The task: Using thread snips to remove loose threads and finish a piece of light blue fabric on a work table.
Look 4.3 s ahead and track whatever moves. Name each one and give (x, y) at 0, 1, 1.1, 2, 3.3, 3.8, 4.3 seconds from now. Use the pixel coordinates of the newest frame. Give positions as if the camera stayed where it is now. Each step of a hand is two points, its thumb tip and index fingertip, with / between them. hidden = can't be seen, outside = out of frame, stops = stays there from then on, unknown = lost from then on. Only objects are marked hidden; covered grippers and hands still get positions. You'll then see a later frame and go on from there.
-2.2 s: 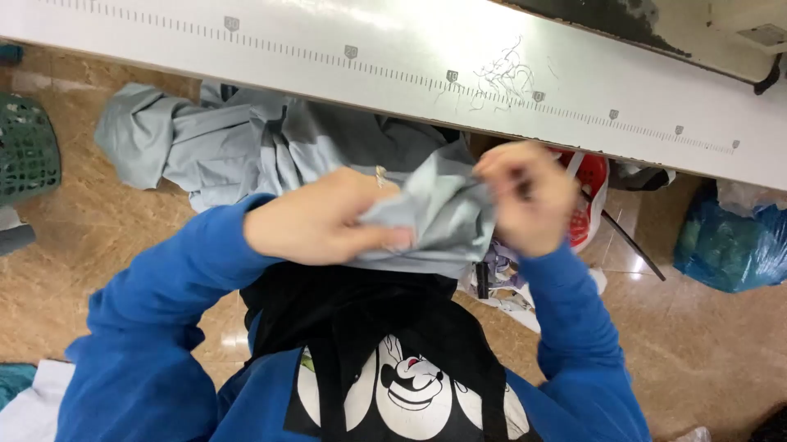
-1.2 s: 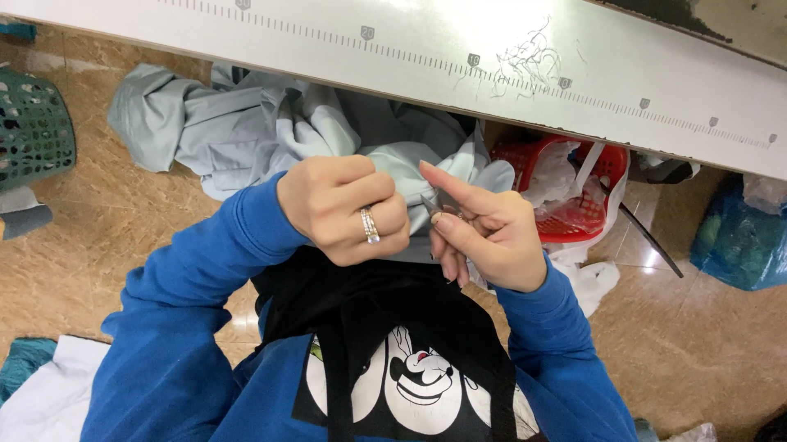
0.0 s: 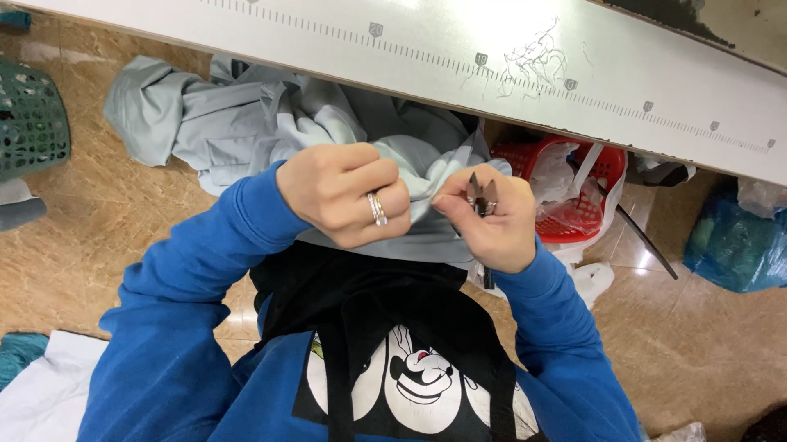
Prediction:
metal thread snips: (481, 199) (628, 89) (630, 91) (451, 201) (493, 214) (478, 193) (466, 241)
left hand: (409, 200)/(387, 204) (388, 189)/(368, 202) (392, 160)/(352, 180) (411, 141)/(390, 199) (407, 144)/(389, 198) (431, 164)/(407, 184) (416, 202)/(399, 205)
right hand: (433, 193)/(439, 198) (606, 62)/(583, 74) (601, 66)/(588, 81) (438, 208)/(428, 161) (450, 197)/(469, 142) (447, 162)/(447, 171) (420, 227)/(428, 235)

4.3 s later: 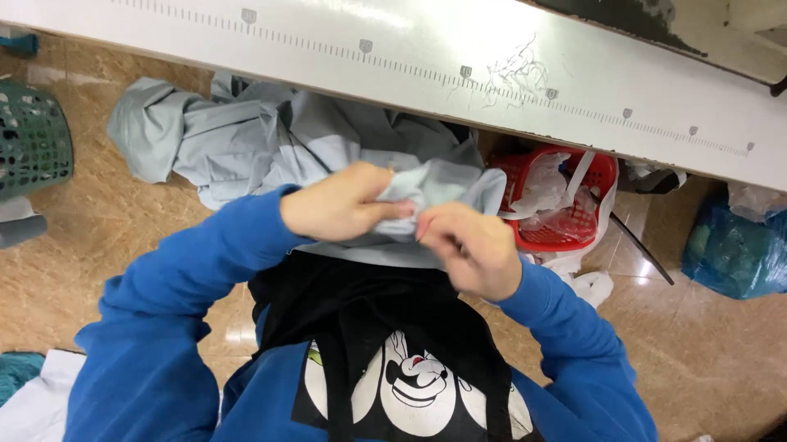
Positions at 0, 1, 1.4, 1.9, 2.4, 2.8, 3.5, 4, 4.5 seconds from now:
light blue fabric garment: (334, 157) (333, 151) (337, 150) (329, 153) (330, 151) (332, 146) (337, 160) (322, 158) (319, 160)
metal thread snips: (460, 247) (614, 116) (452, 210) (444, 211) (484, 210) (463, 207) (568, 105) (449, 216) (438, 214)
left hand: (412, 211)/(396, 215) (396, 198)/(382, 218) (413, 204)/(393, 212) (406, 206)/(389, 213) (400, 205)/(383, 210) (401, 200)/(379, 200) (343, 222)/(349, 227) (405, 149)/(375, 204) (403, 151)/(371, 206)
right hand: (416, 234)/(423, 242) (576, 93)/(598, 66) (445, 218)/(429, 178) (440, 216)/(418, 176) (439, 186)/(447, 186) (425, 206)/(431, 219) (540, 96)/(544, 74) (433, 217)/(417, 172) (424, 219)/(411, 171)

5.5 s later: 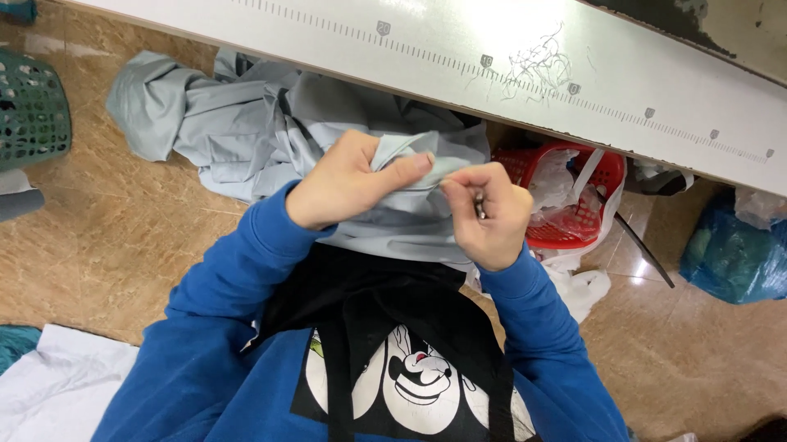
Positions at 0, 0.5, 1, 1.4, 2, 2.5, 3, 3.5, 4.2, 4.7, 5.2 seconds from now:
light blue fabric garment: (326, 145) (330, 145) (334, 135) (336, 136) (343, 140) (347, 140) (344, 139) (343, 133) (346, 149) (343, 145) (335, 143)
metal thread snips: (481, 205) (461, 238) (615, 110) (637, 104) (649, 125) (466, 222) (482, 211) (472, 182) (446, 224) (606, 113) (462, 203)
left hand: (425, 161)/(395, 190) (421, 176)/(389, 189) (356, 164)/(365, 184) (425, 168)/(432, 186) (415, 179)/(428, 200) (428, 207)/(424, 201) (420, 193)/(408, 209) (394, 171)/(419, 170) (412, 207)/(438, 194) (369, 247)/(338, 231) (428, 152)/(384, 203)
right hand: (446, 176)/(446, 179) (425, 205)/(424, 215) (598, 93)/(588, 75) (595, 85)/(609, 69) (615, 99)/(648, 80) (448, 223)/(447, 162) (433, 193)/(436, 172) (443, 176)/(447, 188) (411, 220)/(431, 227) (587, 87)/(579, 73) (453, 209)/(439, 158)

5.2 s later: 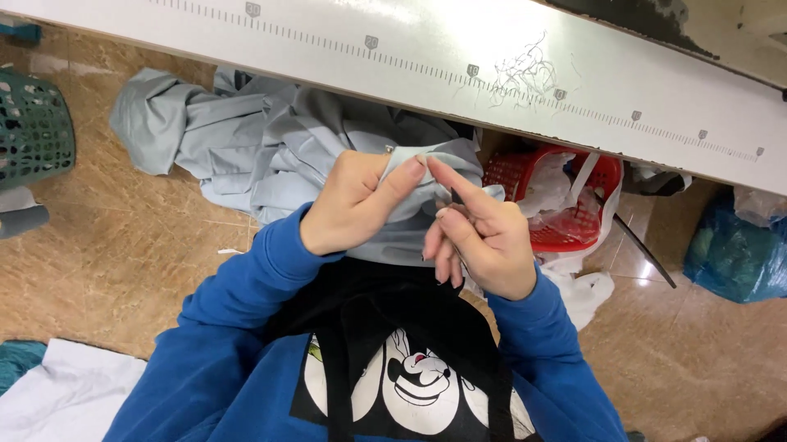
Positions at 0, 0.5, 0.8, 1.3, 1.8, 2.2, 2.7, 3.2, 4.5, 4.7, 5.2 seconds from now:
metal thread snips: (455, 209) (447, 205) (443, 208) (440, 207) (474, 226) (471, 207) (500, 218) (631, 107) (476, 201) (463, 193) (463, 213)
left hand: (419, 160)/(379, 210) (420, 163)/(378, 207) (421, 161)/(379, 205) (418, 161)/(381, 206) (422, 164)/(394, 212) (426, 189)/(414, 203) (411, 224)/(385, 229) (397, 150)/(397, 175) (410, 211)/(389, 206) (407, 198)/(385, 193) (403, 208)/(387, 204)
right hand: (446, 215)/(431, 165) (441, 213)/(429, 166) (437, 214)/(429, 164) (433, 212)/(425, 164) (418, 199)/(437, 169) (442, 190)/(446, 198) (469, 200)/(467, 206) (598, 88)/(596, 79) (432, 185)/(437, 185) (433, 180)/(432, 191) (425, 211)/(431, 224)

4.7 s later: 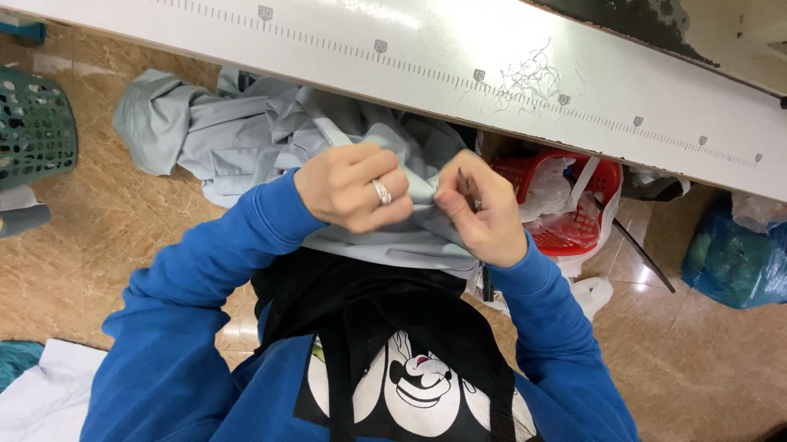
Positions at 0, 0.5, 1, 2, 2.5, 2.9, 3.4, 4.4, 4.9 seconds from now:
metal thread snips: (469, 195) (468, 215) (617, 107) (456, 209) (455, 206) (455, 208) (484, 207) (453, 208) (484, 208)
left hand: (415, 199)/(392, 195) (410, 209)/(394, 205) (344, 238)/(335, 214) (425, 147)/(400, 201) (421, 148)/(405, 200) (423, 148)/(404, 200) (423, 148)/(407, 200) (416, 150)/(412, 195) (416, 151)/(415, 194)
right hand: (440, 182)/(438, 193) (430, 213)/(436, 225) (586, 93)/(584, 75) (446, 214)/(435, 168) (445, 213)/(435, 168) (444, 215)/(436, 168) (431, 208)/(447, 163) (440, 210)/(431, 161) (451, 203)/(456, 157)

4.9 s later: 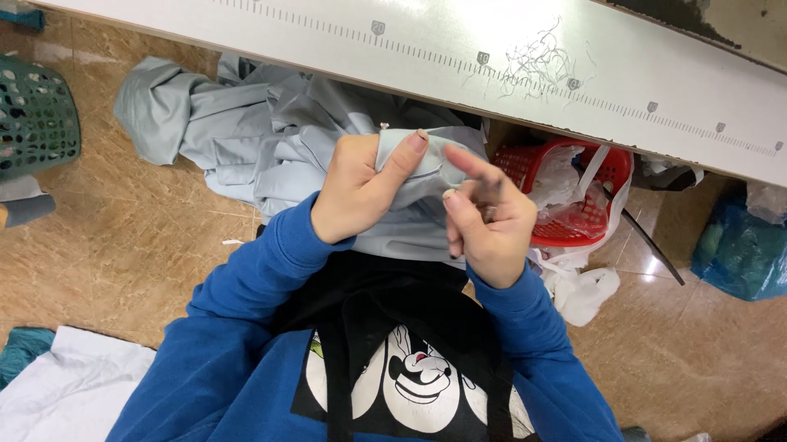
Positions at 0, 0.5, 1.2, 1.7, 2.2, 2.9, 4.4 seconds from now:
metal thread snips: (487, 199) (467, 213) (487, 194) (500, 181) (490, 177) (478, 173) (642, 90)
left hand: (416, 139)/(415, 184) (423, 139)/(396, 192) (414, 134)/(388, 188) (413, 129)/(393, 184) (421, 134)/(394, 187) (417, 140)/(401, 179) (421, 151)/(431, 161)
right hand: (452, 193)/(457, 146) (438, 165)/(438, 169) (431, 172)/(423, 162) (470, 165)/(465, 152) (428, 178)/(426, 166) (463, 158)/(462, 163) (604, 72)/(608, 69)

